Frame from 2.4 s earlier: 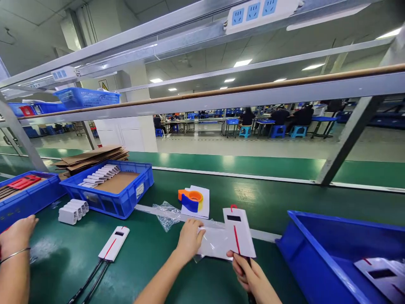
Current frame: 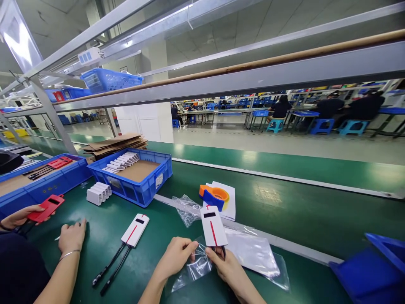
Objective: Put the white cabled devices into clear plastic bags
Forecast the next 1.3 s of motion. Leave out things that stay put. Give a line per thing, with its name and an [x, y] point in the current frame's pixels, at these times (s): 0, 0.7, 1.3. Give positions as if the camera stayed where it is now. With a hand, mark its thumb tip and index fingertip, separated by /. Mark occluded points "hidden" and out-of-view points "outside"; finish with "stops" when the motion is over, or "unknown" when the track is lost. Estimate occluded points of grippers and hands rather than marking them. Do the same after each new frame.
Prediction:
white device with red stripe and black cables: hidden [214, 228] [227, 222]
clear plastic bag: [193, 268] [202, 260] [207, 263]
left hand: [197, 240]/[194, 260] [202, 244]/[197, 253] [204, 247]/[200, 255]

